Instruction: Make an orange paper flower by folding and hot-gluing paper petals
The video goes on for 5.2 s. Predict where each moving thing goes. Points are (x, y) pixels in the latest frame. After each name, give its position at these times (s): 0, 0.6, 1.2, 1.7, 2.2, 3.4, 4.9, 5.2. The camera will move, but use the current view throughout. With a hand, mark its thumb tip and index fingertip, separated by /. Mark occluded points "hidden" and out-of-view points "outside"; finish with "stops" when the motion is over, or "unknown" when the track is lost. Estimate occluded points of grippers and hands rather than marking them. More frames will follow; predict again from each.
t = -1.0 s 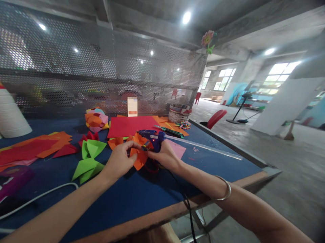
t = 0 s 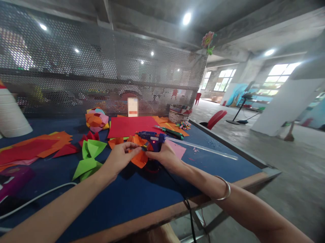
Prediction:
blue hot glue gun: (154, 139) (160, 134) (160, 134) (153, 142) (152, 145) (153, 145) (154, 140) (153, 141)
orange paper flower: (139, 153) (139, 143) (137, 144) (128, 146) (127, 147) (128, 147) (137, 155) (137, 156)
left hand: (146, 149)/(140, 150) (134, 145)/(141, 141) (132, 144)/(138, 142) (132, 144)/(131, 144) (133, 145)/(131, 144) (131, 145)/(130, 143) (147, 156)/(146, 154) (145, 157)/(145, 157)
right hand: (144, 153)/(144, 145) (149, 141)/(150, 144) (150, 141)/(150, 142) (146, 148)/(146, 145) (145, 150)/(147, 149) (145, 150)/(146, 148) (142, 150)/(147, 152) (141, 152)/(146, 152)

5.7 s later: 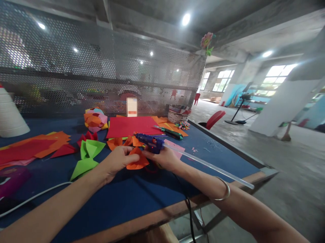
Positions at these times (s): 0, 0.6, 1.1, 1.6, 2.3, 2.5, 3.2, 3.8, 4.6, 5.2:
orange paper flower: (137, 156) (135, 155) (134, 155) (135, 156) (136, 156) (137, 157) (138, 159) (135, 154) (134, 148) (138, 147)
left hand: (143, 159)/(145, 158) (145, 158)/(142, 155) (143, 156)/(141, 153) (141, 156)/(142, 156) (140, 157)/(142, 159) (142, 159)/(143, 160) (144, 160)/(144, 161) (141, 154)/(142, 152) (137, 146)/(136, 145) (137, 146)/(133, 144)
right hand: (142, 153)/(144, 151) (144, 145)/(149, 152) (141, 150)/(146, 153) (144, 156)/(144, 154) (142, 155)/(144, 153) (141, 155)/(143, 152) (143, 155)/(143, 155) (140, 152)/(144, 151) (138, 150)/(143, 148) (143, 154)/(145, 149)

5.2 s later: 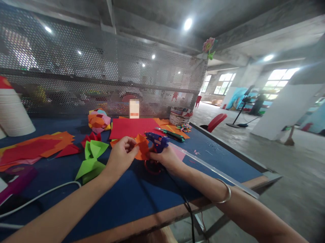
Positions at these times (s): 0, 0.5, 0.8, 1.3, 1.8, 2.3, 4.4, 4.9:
orange paper flower: (142, 148) (142, 154) (142, 154) (143, 153) (135, 144) (133, 147) (137, 146) (142, 155)
left hand: (141, 147)/(137, 145) (144, 154)/(144, 155) (145, 155)/(145, 154) (146, 153)/(145, 155) (134, 143)/(132, 145) (132, 143)/(130, 148) (140, 144)/(135, 147) (149, 155)/(147, 155)
right hand: (146, 155)/(148, 151) (146, 156)/(150, 149) (146, 153)/(150, 148) (147, 150)/(150, 151) (148, 146)/(148, 148) (146, 152)/(147, 152) (151, 141)/(149, 141) (148, 150)/(151, 151)

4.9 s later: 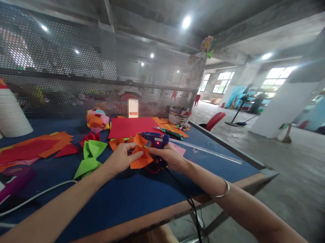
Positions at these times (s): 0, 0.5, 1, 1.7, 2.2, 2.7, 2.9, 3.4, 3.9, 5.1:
blue hot glue gun: (157, 140) (156, 140) (156, 142) (155, 142) (153, 143) (155, 143) (155, 143) (157, 142) (157, 142) (171, 130)
orange paper flower: (141, 154) (141, 154) (142, 157) (140, 155) (141, 156) (142, 156) (142, 157) (142, 153) (141, 149) (113, 140)
left hand: (148, 154)/(146, 154) (146, 154)/(145, 157) (146, 157)/(146, 160) (141, 155)/(142, 157) (140, 156)/(142, 159) (139, 155)/(141, 159) (142, 157)/(143, 160) (140, 154)/(141, 156) (137, 147)/(136, 149) (112, 131)/(112, 131)
right hand: (147, 149)/(150, 150) (144, 151)/(149, 151) (145, 153)/(149, 153) (145, 155)/(146, 153) (148, 157)/(147, 155) (147, 154)/(147, 153) (146, 153)/(147, 153) (144, 149)/(148, 152) (145, 154)/(148, 152) (161, 132)/(163, 137)

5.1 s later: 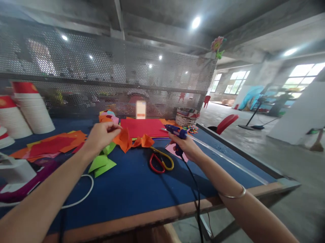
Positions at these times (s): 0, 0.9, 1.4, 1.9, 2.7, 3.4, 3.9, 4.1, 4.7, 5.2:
blue hot glue gun: (177, 132) (177, 138) (185, 145) (184, 137) (187, 144) (189, 151) stops
orange paper flower: (122, 140) (117, 145) (117, 146) (128, 144) (130, 143) (123, 143) (123, 143) (123, 143) (123, 143) hidden
green folded paper petal: (109, 147) (109, 147) (109, 147) (109, 147) (109, 147) (109, 147) (107, 139) (106, 132) (96, 124) (122, 139)
green folded paper petal: hidden hidden hidden hidden hidden (99, 151) (99, 151) (99, 151) (98, 150) (131, 144)
left hand: (122, 131)/(122, 131) (112, 140)/(113, 142) (114, 142)/(114, 143) (127, 141)/(128, 141) (129, 139)/(129, 136) (107, 140)/(107, 141) (105, 134)/(104, 137) (107, 131)/(105, 133) (98, 125)/(96, 125) (126, 139)/(122, 140)
right hand: (168, 134)/(169, 138) (169, 145)/(171, 146) (174, 148)/(173, 147) (178, 140)/(182, 147) (184, 148)/(191, 155) (158, 148)/(153, 147) (139, 152)/(130, 153) (123, 159)/(114, 155) (111, 153)/(98, 148) (134, 141)/(132, 139)

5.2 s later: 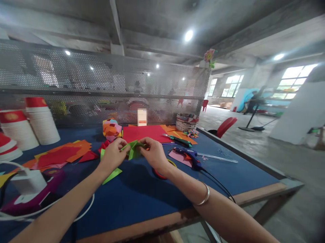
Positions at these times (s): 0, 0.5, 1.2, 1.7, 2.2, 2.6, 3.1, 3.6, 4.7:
green folded paper petal: (129, 146) (140, 147) (137, 148) (134, 148) (138, 147) (138, 149) (138, 151) (137, 153) (135, 155)
left hand: (131, 146)/(127, 147) (141, 148)/(136, 145) (136, 150)/(134, 142) (131, 149)/(132, 144) (135, 150)/(133, 145) (137, 150)/(135, 145) (138, 152)/(137, 149) (139, 154)/(137, 151) (137, 147)/(135, 145)
right hand: (138, 148)/(136, 146) (141, 149)/(145, 149) (135, 150)/(141, 150) (137, 147)/(143, 150) (136, 148)/(137, 143) (138, 147)/(138, 146) (138, 147)/(142, 139) (137, 149)/(137, 149) (137, 150)/(138, 151)

